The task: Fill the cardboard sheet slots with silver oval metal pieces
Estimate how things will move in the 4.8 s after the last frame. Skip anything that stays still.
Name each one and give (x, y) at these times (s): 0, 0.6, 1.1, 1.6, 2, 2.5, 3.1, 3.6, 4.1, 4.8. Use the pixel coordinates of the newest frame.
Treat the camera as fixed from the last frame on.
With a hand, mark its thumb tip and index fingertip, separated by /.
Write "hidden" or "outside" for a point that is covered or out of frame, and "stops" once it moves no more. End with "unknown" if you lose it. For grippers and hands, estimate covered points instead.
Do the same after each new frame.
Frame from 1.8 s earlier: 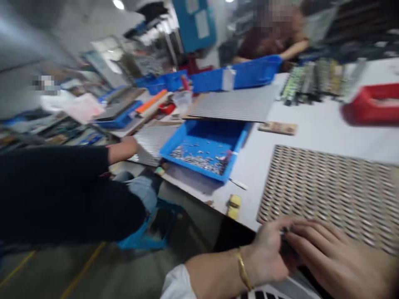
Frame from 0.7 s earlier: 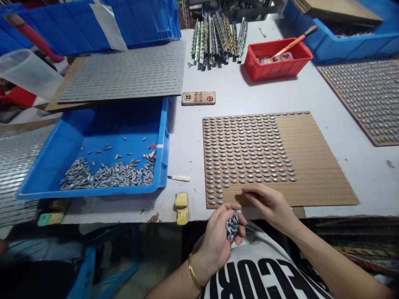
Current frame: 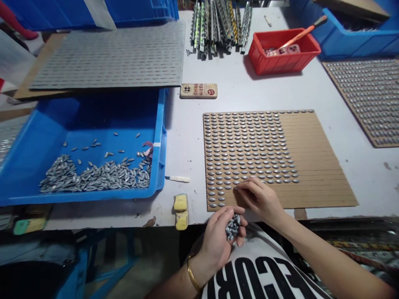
handful of silver oval metal pieces: (233, 227) (234, 228) (238, 226) (247, 226) (242, 224) (241, 223) (250, 222) (253, 221) (248, 217) (259, 215)
left hand: (232, 209)/(241, 212) (235, 211)/(238, 212) (237, 203)/(243, 213) (250, 209)/(248, 208) (249, 210)/(246, 210) (249, 211)/(245, 206) (254, 206)/(254, 208) (256, 204)/(254, 209) (257, 207)/(252, 204) (261, 200)/(259, 197)
right hand: (244, 191)/(238, 190) (242, 190)/(238, 193) (251, 216)/(241, 210) (263, 196)/(256, 193) (252, 190)/(246, 189) (254, 190)/(246, 188) (265, 213)/(255, 207) (263, 190)/(257, 190) (262, 187)/(255, 186) (278, 191)/(272, 190)

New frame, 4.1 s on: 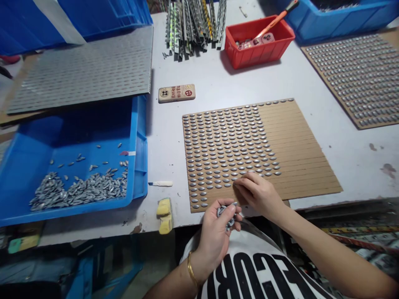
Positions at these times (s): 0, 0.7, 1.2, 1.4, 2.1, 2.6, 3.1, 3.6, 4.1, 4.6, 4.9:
handful of silver oval metal pieces: (227, 218) (237, 215) (235, 215) (234, 212) (248, 214) (244, 209) (253, 209) (253, 211) (254, 210) (262, 213) (262, 212)
left hand: (234, 206)/(232, 204) (239, 199)/(239, 196) (240, 199)/(238, 196) (246, 203)/(239, 205) (249, 200)/(248, 198) (252, 196)/(247, 199) (253, 192)/(256, 193) (257, 194)/(257, 192) (261, 196)/(258, 196) (266, 195)/(269, 194) (265, 198)/(262, 193)
right hand: (242, 186)/(236, 185) (257, 188)/(251, 187) (253, 188)/(245, 186) (254, 203)/(245, 196) (263, 186)/(253, 183) (267, 201)/(258, 196) (278, 196)/(268, 191) (272, 183)/(262, 183) (272, 199)/(265, 197) (279, 201)/(267, 193) (284, 187)/(274, 183)

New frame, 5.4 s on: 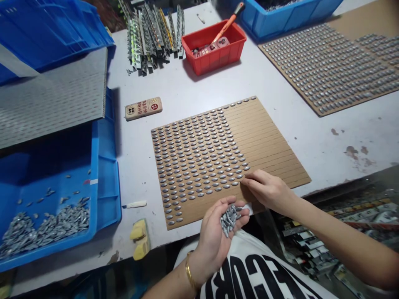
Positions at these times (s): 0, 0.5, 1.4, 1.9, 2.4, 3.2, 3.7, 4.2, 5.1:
handful of silver oval metal pieces: (229, 219) (231, 223) (229, 224) (228, 225) (227, 231) (213, 234) (180, 249) (173, 256) (179, 245)
silver oval metal piece: hidden hidden hidden hidden hidden hidden (196, 243) (185, 213) (186, 209)
left hand: (227, 204)/(233, 200) (233, 206)/(237, 198) (232, 203)/(234, 203) (230, 208)/(234, 204) (230, 212)/(233, 209) (217, 219)/(218, 211) (194, 244)/(192, 242) (169, 239)/(175, 231) (191, 240)/(189, 236)
right hand: (253, 186)/(241, 184) (245, 210)/(236, 211) (257, 180)/(249, 181) (255, 174)/(253, 174) (250, 173)/(252, 174) (256, 183)/(251, 181) (196, 245)/(197, 243) (195, 214)/(187, 215) (191, 240)/(194, 241)

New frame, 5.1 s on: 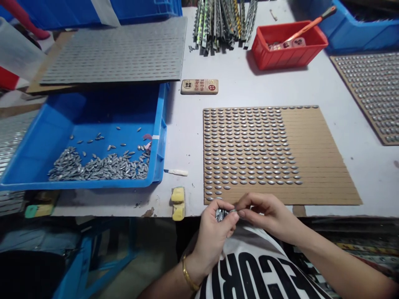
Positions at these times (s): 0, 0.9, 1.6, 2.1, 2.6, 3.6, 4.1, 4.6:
handful of silver oval metal pieces: (221, 215) (221, 229) (219, 231) (219, 231) (219, 236) (227, 218) (225, 219) (233, 231)
silver oval metal piece: (234, 211) (228, 193) stops
silver oval metal piece: hidden hidden hidden (228, 212) (227, 200) (228, 197) stops
silver oval metal piece: hidden hidden hidden hidden hidden hidden (244, 217) (236, 189)
left hand: (237, 213)/(230, 211) (224, 215)/(223, 210) (225, 214)/(226, 212) (222, 214)/(224, 211) (225, 219)/(227, 216) (243, 217)/(239, 212) (240, 215)/(236, 213) (237, 215)/(236, 214)
right hand: (241, 213)/(240, 216) (237, 201)/(227, 197) (236, 201)/(227, 198) (238, 214)/(232, 217) (236, 207)/(226, 203) (250, 220)/(244, 223) (249, 216)/(246, 219) (244, 191)/(235, 190)

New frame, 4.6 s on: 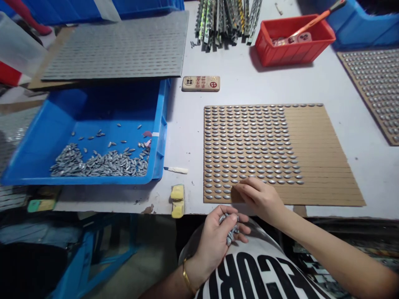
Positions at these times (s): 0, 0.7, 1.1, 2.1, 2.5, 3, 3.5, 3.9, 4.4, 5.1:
handful of silver oval metal pieces: (231, 229) (232, 228) (229, 224) (229, 223) (226, 223) (233, 232) (231, 234) (233, 230) (240, 225) (241, 226)
silver oval metal piece: hidden hidden (238, 209) (236, 190) stops
silver oval metal piece: hidden hidden hidden hidden (241, 214) (240, 211) (236, 197) stops
silver oval metal piece: hidden hidden hidden hidden hidden hidden hidden hidden (250, 208) (246, 184)
left hand: (236, 214)/(235, 213) (236, 209)/(238, 204) (241, 212)/(244, 210) (238, 216)/(237, 207) (239, 215)/(237, 218) (240, 218)/(244, 214) (235, 217)/(231, 215) (237, 211)/(235, 213) (251, 210)/(247, 210) (247, 213)/(243, 207)
right hand: (244, 190)/(235, 189) (248, 214)/(237, 211) (249, 215)/(238, 207) (247, 203)/(238, 200) (245, 217)/(239, 215) (248, 213)/(240, 208) (243, 205)/(234, 201) (251, 218)/(241, 208) (259, 214)/(251, 210) (253, 193)/(243, 188)

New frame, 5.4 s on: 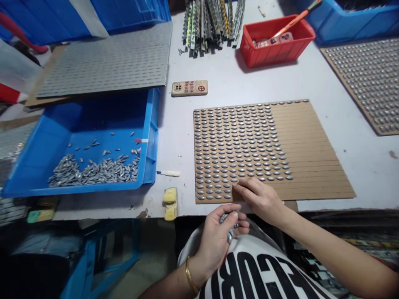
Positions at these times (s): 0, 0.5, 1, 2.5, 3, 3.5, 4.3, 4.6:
handful of silver oval metal pieces: (229, 226) (223, 220) (229, 229) (225, 221) (222, 232) (226, 229) (240, 221) (237, 224)
silver oval metal piece: hidden (239, 210) (238, 194) (236, 189) stops
silver oval metal piece: hidden hidden hidden (242, 214) (236, 199) (236, 197) stops
left hand: (238, 212)/(239, 208) (237, 213)/(234, 211) (233, 215)/(232, 207) (243, 217)/(237, 219) (221, 212)/(228, 209) (231, 213)/(234, 210) (252, 207)/(251, 211) (250, 211)/(249, 213)
right hand: (243, 193)/(233, 189) (243, 211)/(239, 212) (247, 200)/(239, 197) (249, 216)/(244, 216) (247, 204)/(237, 201) (246, 202)/(236, 200) (266, 198)/(262, 193) (254, 191)/(246, 189)

